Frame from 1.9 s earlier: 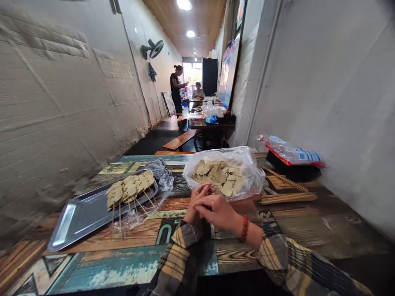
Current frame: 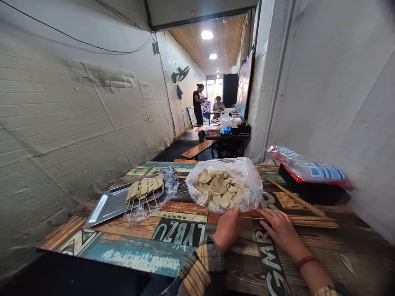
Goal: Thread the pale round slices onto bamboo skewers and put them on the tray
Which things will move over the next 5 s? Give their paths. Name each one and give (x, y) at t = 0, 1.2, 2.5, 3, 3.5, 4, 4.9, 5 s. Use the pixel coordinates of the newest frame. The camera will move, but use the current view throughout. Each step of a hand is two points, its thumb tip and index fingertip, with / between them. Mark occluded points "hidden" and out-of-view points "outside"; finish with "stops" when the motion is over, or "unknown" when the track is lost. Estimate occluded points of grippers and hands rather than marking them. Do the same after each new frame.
bamboo skewer: (272, 218) (247, 224) (248, 222) (247, 223) (247, 226) (248, 226) (237, 218) (237, 219)
left hand: (239, 216)/(242, 219) (212, 204)/(214, 204) (222, 195)/(223, 194) (211, 187)/(209, 188) (220, 201)/(219, 197) (218, 192)/(215, 193) (216, 192)/(214, 188) (215, 191)/(214, 188)
right hand: (262, 221)/(258, 213) (237, 193)/(232, 192) (237, 194)/(232, 198) (237, 195)/(233, 198) (235, 197)/(230, 196) (236, 201)/(230, 195) (228, 208)/(222, 203) unknown

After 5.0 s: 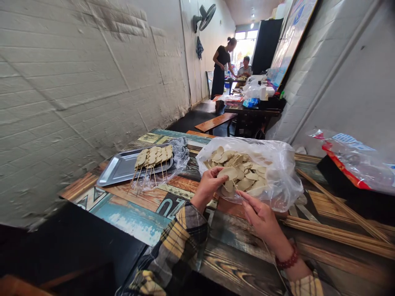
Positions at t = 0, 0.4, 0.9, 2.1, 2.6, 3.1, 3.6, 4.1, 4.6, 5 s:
pale round slice: (227, 174) (227, 174) (229, 175) (233, 176) (232, 178) (232, 178) (231, 178) (231, 178) stops
left hand: (231, 178)/(229, 172) (230, 177)/(228, 171) (230, 178)/(230, 173) (236, 181)/(233, 176) (231, 177)/(229, 180) (232, 178)/(229, 183) (232, 178)/(228, 182) (231, 178)/(228, 182) (232, 179)/(229, 183) (234, 179)/(232, 186)

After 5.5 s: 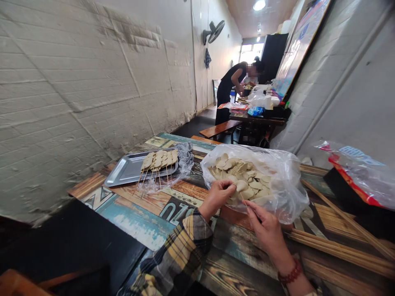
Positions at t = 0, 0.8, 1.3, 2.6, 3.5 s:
bamboo skewer: (257, 229) (254, 230) (252, 227) (273, 229) (268, 231)
pale round slice: (239, 186) (236, 182) (233, 182) (258, 189) (256, 189)
left hand: (237, 187)/(237, 193) (239, 185)/(238, 189) (236, 180)/(236, 186) (232, 190)/(230, 189) (232, 193)/(235, 185)
right hand: (247, 209)/(241, 203) (244, 207)/(239, 205) (243, 208)/(238, 208) (265, 199)/(258, 200) (259, 200)/(253, 201)

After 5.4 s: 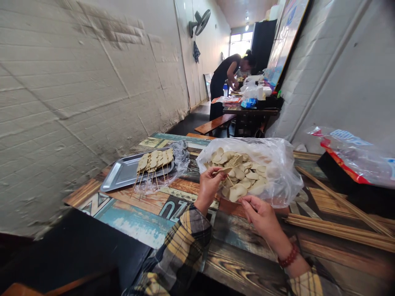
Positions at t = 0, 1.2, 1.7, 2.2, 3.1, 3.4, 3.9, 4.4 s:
pale round slice: (223, 171) (225, 173) (225, 174) (226, 174) (228, 175) (230, 175) (230, 176) (227, 175)
left hand: (226, 172)/(224, 171) (222, 172)/(219, 174) (225, 175)/(221, 176) (225, 174)/(221, 174) (227, 175)/(224, 175) (231, 178)/(229, 178) (234, 177)/(234, 178) (230, 174)/(232, 178)

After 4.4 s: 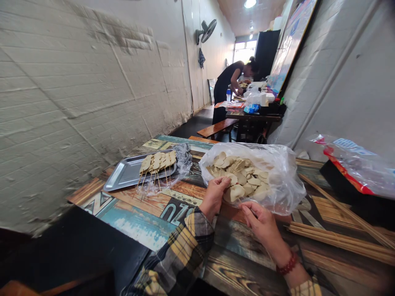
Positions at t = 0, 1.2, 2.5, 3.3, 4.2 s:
bamboo skewer: (249, 220) (252, 218) (246, 219) (249, 219) (270, 219)
pale round slice: (236, 192) (238, 192) (236, 191) (242, 196) (255, 189)
pale round slice: (230, 179) (234, 181) (232, 181) (237, 186) (255, 178)
left hand: (233, 179)/(234, 183) (235, 183)/(232, 186) (232, 177)/(238, 181) (241, 182)/(245, 188) (221, 179)/(223, 175)
right hand: (243, 207)/(239, 210) (245, 203)/(241, 207) (240, 206)/(236, 212) (242, 203)/(240, 213) (264, 196)/(258, 198)

